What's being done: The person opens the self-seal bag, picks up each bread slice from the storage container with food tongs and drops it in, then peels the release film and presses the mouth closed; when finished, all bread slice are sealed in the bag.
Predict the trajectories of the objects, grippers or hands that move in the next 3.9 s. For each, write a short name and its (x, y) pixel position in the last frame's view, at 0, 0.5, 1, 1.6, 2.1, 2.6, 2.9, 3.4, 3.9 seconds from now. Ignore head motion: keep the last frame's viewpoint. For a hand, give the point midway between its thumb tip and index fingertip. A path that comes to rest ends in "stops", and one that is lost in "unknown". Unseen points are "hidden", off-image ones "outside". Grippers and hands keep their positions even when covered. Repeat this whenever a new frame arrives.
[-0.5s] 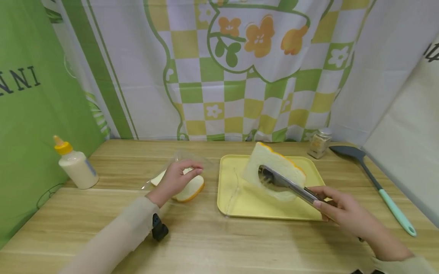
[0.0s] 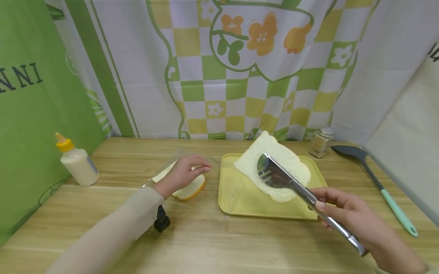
metal food tongs: (307, 196) (282, 221) (267, 212) (249, 204) (242, 203) (224, 195) (220, 196) (215, 197) (221, 196)
bread slice with orange crust: (272, 167) (245, 198) (232, 194) (219, 190) (209, 187) (189, 181) (187, 181) (189, 179) (198, 179)
left hand: (214, 168) (215, 168) (217, 170) (223, 170) (226, 174) (230, 174) (231, 174) (234, 177) (212, 179)
right hand: (311, 200) (286, 220) (269, 211) (252, 202) (241, 200) (229, 195) (224, 194) (219, 196) (224, 196)

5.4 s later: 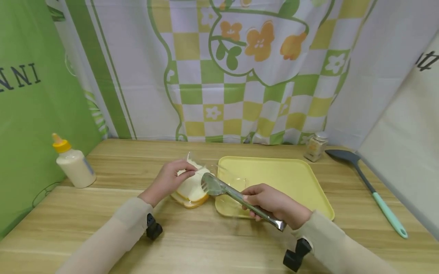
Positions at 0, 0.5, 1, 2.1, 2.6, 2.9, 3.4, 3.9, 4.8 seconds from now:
metal food tongs: (241, 199) (235, 200) (250, 199) (309, 195) (344, 197) (346, 198) (343, 196) stops
left hand: (200, 172) (200, 175) (190, 170) stops
right hand: (243, 196) (238, 198) (251, 197) (310, 195) (340, 195) (346, 198) (346, 194) (344, 192) unknown

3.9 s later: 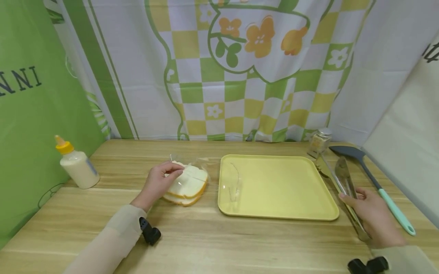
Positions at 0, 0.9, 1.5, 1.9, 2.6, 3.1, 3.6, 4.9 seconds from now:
left hand: (187, 170) (188, 169) (209, 144) (238, 145) (237, 163) (233, 162) (232, 165) (231, 169)

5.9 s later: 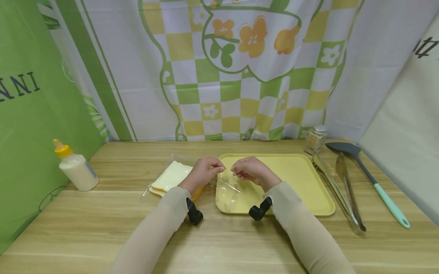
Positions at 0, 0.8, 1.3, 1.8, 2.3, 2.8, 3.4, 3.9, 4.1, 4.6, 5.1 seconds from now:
thin clear release film strip: hidden hidden hidden hidden hidden hidden (230, 194) (241, 188) (247, 187) (260, 184) (278, 177)
left hand: (228, 169) (228, 170) (228, 170) (226, 169) (227, 169) (228, 170) (228, 170) (219, 163) stops
right hand: (236, 170) (234, 171) (236, 172) (239, 172) (233, 167) (233, 171) (238, 173) (261, 180) (271, 183) (293, 176) (319, 160)

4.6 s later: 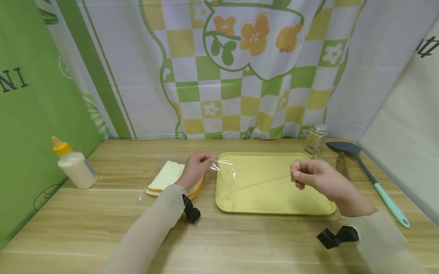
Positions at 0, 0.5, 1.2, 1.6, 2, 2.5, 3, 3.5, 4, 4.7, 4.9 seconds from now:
bread slice with orange crust: (172, 177) (172, 177) (172, 177) (172, 177) (172, 177) (187, 172) (183, 163) (200, 164) (208, 167) (230, 173) (225, 177)
bread slice with orange crust: (156, 193) (156, 193) (156, 193) (156, 193) (156, 193) (196, 177) (195, 164) (207, 156) (217, 156) (244, 168) (240, 171)
clear self-seal plastic bag: (193, 178) (192, 178) (191, 179) (192, 179) (191, 178) (190, 163) (188, 150) (207, 146) (216, 148) (228, 154) (226, 158)
thin clear release film strip: (261, 183) (279, 177) (276, 214) (280, 216) hidden hidden hidden hidden hidden hidden hidden
left hand: (217, 160) (218, 160) (218, 159) (218, 160) (217, 155) (206, 128) (191, 105) (199, 95) (205, 98) (200, 121) (194, 122)
right hand: (294, 175) (321, 159) (309, 211) (312, 214) (302, 193) (285, 190) (282, 191) (264, 152) (265, 127) (260, 111) (267, 114)

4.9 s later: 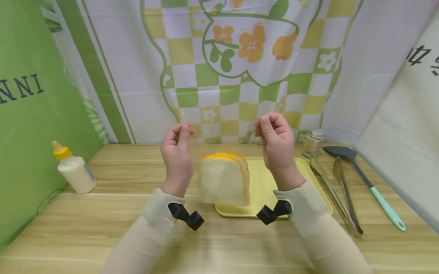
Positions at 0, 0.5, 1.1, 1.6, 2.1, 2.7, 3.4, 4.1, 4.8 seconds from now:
bread slice with orange crust: (223, 180) (227, 182) (228, 191) (230, 199) (230, 199) (231, 199) (232, 200) (231, 200) (232, 196)
bread slice with orange crust: (237, 174) (234, 173) (233, 180) (233, 188) (233, 188) (235, 189) (235, 189) stops
clear self-seal plastic bag: (224, 161) (228, 161) (229, 173) (231, 180) (231, 179) (233, 180) stops
left hand: (193, 126) (186, 129) (186, 141) (185, 150) (184, 153) (185, 156) (184, 156) (188, 159) (199, 153)
right hand: (264, 119) (274, 121) (280, 132) (287, 141) (287, 144) (292, 147) (291, 145) (289, 148) (250, 119)

